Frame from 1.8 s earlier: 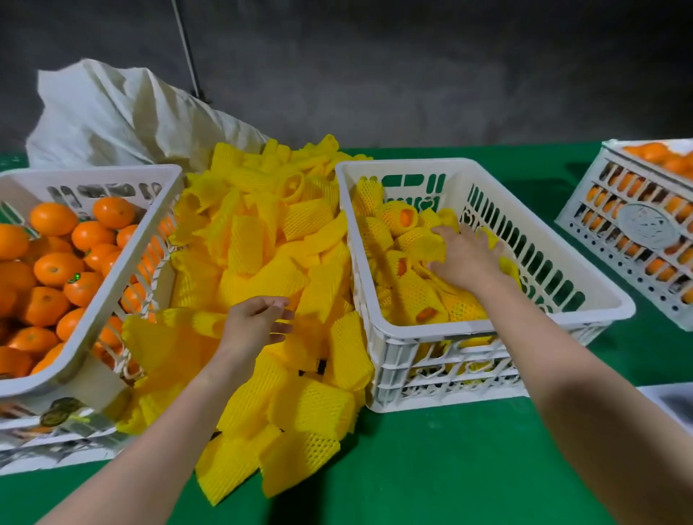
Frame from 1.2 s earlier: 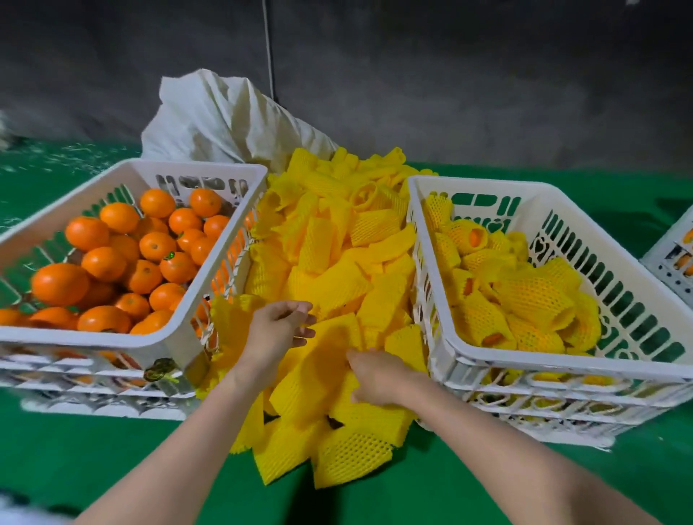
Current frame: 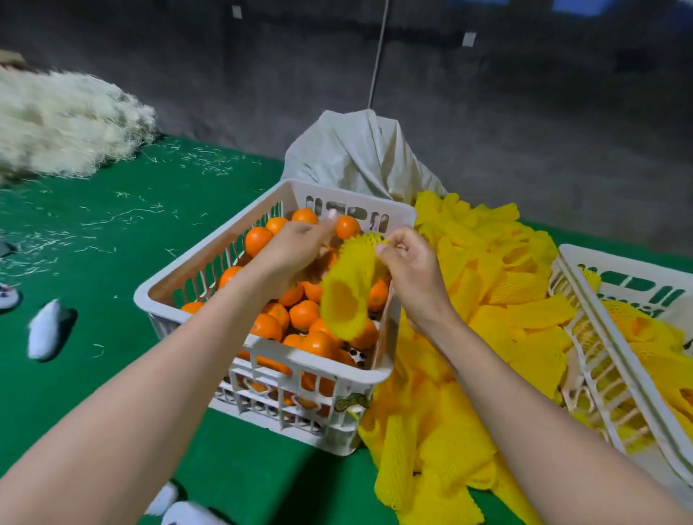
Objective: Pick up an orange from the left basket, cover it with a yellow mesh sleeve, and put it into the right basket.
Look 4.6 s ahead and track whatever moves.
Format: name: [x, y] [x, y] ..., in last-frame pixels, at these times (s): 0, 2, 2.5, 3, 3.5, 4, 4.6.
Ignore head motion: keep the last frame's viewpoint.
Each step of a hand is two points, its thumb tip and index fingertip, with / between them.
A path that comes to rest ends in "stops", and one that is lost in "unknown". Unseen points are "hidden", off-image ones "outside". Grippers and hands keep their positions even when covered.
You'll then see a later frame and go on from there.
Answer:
yellow mesh sleeve: [349, 287] [562, 394] [522, 387] [518, 389] [519, 391] [518, 392] [530, 388]
orange: hidden [505, 344] [507, 373] [508, 374] [509, 387] [515, 394] [523, 388]
left hand: [342, 219]/[333, 247] [544, 356]/[519, 317] [481, 328]/[500, 343] [474, 311]/[474, 360] [491, 320]/[484, 356] [490, 327]/[486, 358] [538, 351]/[549, 366]

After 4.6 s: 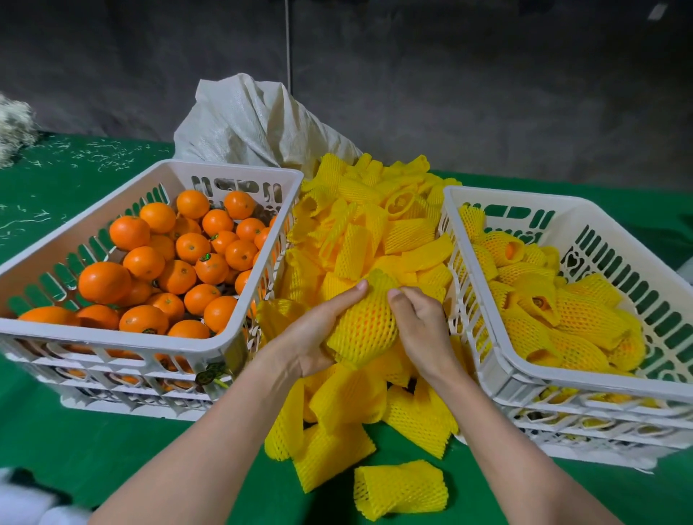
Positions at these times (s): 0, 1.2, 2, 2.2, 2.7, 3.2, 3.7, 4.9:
yellow mesh sleeve: [364, 323] [607, 305] hidden hidden hidden hidden hidden hidden
orange: [365, 324] [606, 312] hidden hidden hidden hidden hidden hidden
yellow mesh sleeve: hidden hidden [367, 345] [361, 344] [318, 272] [197, 267] [175, 287] [334, 323]
orange: [129, 232] [129, 232] [129, 232] [129, 232] [129, 232] [129, 232] [147, 216] [297, 261]
left hand: [369, 286]/[390, 299] [502, 300]/[509, 292] [351, 277]/[363, 274] [321, 285]/[331, 280] [320, 269]/[309, 258] [161, 212]/[165, 232] [133, 231]/[128, 213] [301, 249]/[317, 235]
right hand: [382, 285]/[384, 311] [595, 352]/[597, 316] [402, 346]/[396, 331] [386, 333]/[385, 314] [325, 259]/[336, 244] [208, 236]/[209, 234] [189, 252]/[184, 245] [326, 279]/[325, 271]

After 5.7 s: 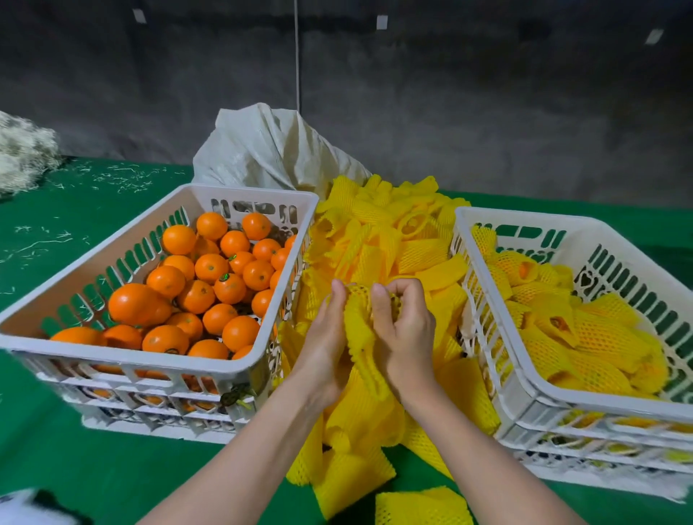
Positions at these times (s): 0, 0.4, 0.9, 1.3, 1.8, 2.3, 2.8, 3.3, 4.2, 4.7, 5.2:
yellow mesh sleeve: [367, 336] [372, 334] [365, 339] [367, 341] [373, 329] [384, 331] [402, 326] [553, 282] [605, 303] stops
orange: [362, 314] [372, 334] [361, 330] [364, 336] [375, 336] [387, 332] [405, 326] [562, 281] [610, 306] stops
yellow mesh sleeve: hidden hidden hidden hidden hidden hidden hidden hidden [365, 339] [337, 340] [309, 245]
left hand: [340, 281]/[368, 287] [337, 281]/[387, 301] [327, 280]/[354, 313] [338, 282]/[336, 326] [348, 272]/[363, 299] [384, 290]/[405, 307] [379, 279]/[398, 281] [506, 293]/[504, 288] [532, 311]/[543, 297] [308, 262]/[320, 256] [214, 252]/[227, 245]
right hand: [375, 284]/[384, 294] [390, 282]/[389, 306] [376, 286]/[357, 295] [382, 287]/[362, 298] [383, 296]/[361, 305] [408, 300]/[413, 323] [383, 326]/[408, 275] [534, 274]/[555, 242] [528, 273]/[529, 257] [355, 354]/[366, 351] [334, 256]/[346, 261]

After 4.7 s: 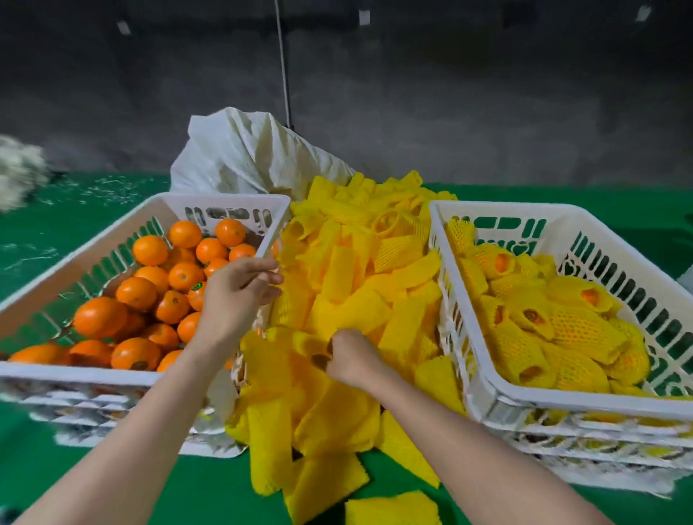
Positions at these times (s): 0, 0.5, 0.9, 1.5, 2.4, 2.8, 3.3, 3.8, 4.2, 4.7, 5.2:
yellow mesh sleeve: [303, 345] [254, 252] [150, 310] [157, 315] [281, 354] [343, 333] [313, 338] [324, 333] [320, 328] [331, 333] [338, 326]
orange: [100, 317] [100, 317] [115, 303] [137, 308] [279, 290] [305, 300] [308, 311] [327, 329] [324, 326] [333, 336] [339, 331]
left hand: [263, 269]/[276, 262] [169, 264]/[183, 256] [132, 304]/[143, 293] [152, 300]/[135, 291] [294, 266]/[300, 270] [329, 294]/[331, 282] [297, 280]/[333, 290] [307, 295]/[346, 298] [301, 282]/[326, 290] [313, 280]/[314, 310] [304, 280]/[345, 315]
right hand: [325, 359]/[338, 355] [289, 261]/[299, 266] [181, 300]/[171, 275] [204, 286]/[206, 299] [296, 307]/[284, 300] [360, 282]/[346, 288] [334, 276]/[349, 306] [344, 277]/[339, 309] [357, 272]/[323, 301] [352, 296]/[329, 304] [362, 287]/[345, 284]

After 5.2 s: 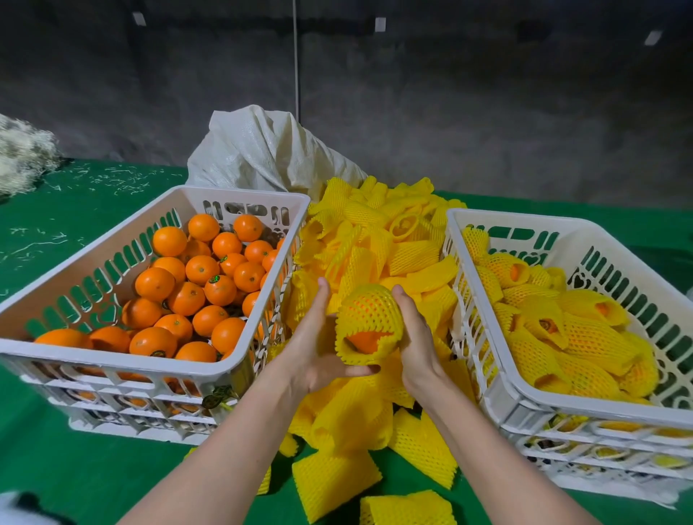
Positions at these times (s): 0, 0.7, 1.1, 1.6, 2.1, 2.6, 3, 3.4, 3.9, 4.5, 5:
yellow mesh sleeve: [368, 324] [368, 344] [367, 338] [354, 327] [389, 325] [516, 291] [548, 261] [569, 279] stops
orange: [368, 328] [369, 337] [367, 338] [354, 328] [390, 322] [520, 289] [550, 264] [569, 280] stops
yellow mesh sleeve: hidden hidden hidden hidden hidden hidden hidden hidden hidden [315, 346] [248, 294]
orange: [154, 284] [154, 284] [154, 284] [154, 284] [154, 284] [154, 284] [154, 284] [154, 284] [154, 284] [154, 284] [158, 268]
left hand: [333, 277]/[370, 314] [374, 305]/[392, 322] [379, 295]/[404, 328] [344, 285]/[365, 304] [386, 274]/[390, 280] [489, 262]/[484, 251] [537, 323]/[533, 297] [518, 307]/[525, 292] [354, 270]/[370, 267] [239, 301]/[263, 291] [165, 291]/[173, 279]
right hand: [390, 287]/[371, 283] [390, 282]/[401, 315] [383, 281]/[385, 309] [368, 352]/[368, 300] [375, 334]/[392, 277] [509, 291]/[547, 263] [536, 267]/[570, 247] [512, 267]/[519, 251] [379, 306]/[374, 299] [322, 334]/[323, 326] [258, 266]/[258, 259]

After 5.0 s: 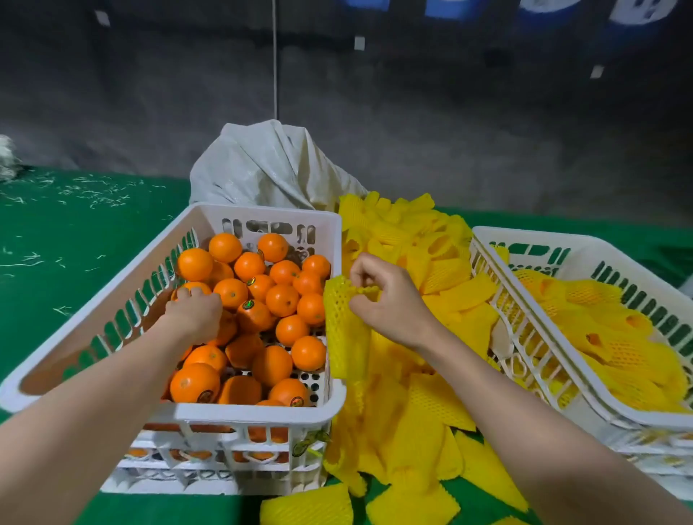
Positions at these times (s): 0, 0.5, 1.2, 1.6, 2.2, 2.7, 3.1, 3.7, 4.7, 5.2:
yellow mesh sleeve: [346, 327] [281, 358] [405, 374] [481, 391] [526, 430] [529, 477] [506, 487] [474, 468] [476, 467] [542, 428]
orange: [194, 296] [228, 292] [376, 295] [434, 319] [469, 336] [453, 400] [429, 432] [419, 414] [406, 414] [442, 389]
small dark fruit sticker: hidden hidden hidden hidden hidden hidden hidden [408, 454] [330, 451] [333, 448]
left hand: [204, 321]/[208, 306] [233, 307]/[226, 274] [368, 275]/[383, 261] [430, 305]/[435, 280] [434, 322]/[451, 326] [410, 397]/[414, 401] [392, 452]/[400, 433] [391, 455]/[409, 467] [350, 432]/[360, 465] [437, 369]/[434, 350]
right hand: [355, 297]/[356, 289] [294, 326]/[299, 321] [407, 338]/[409, 327] [441, 320]/[459, 306] [459, 355]/[460, 303] [440, 425]/[436, 369] [423, 433]/[410, 416] [401, 418]/[400, 405] [386, 425]/[387, 407] [465, 346]/[472, 360]

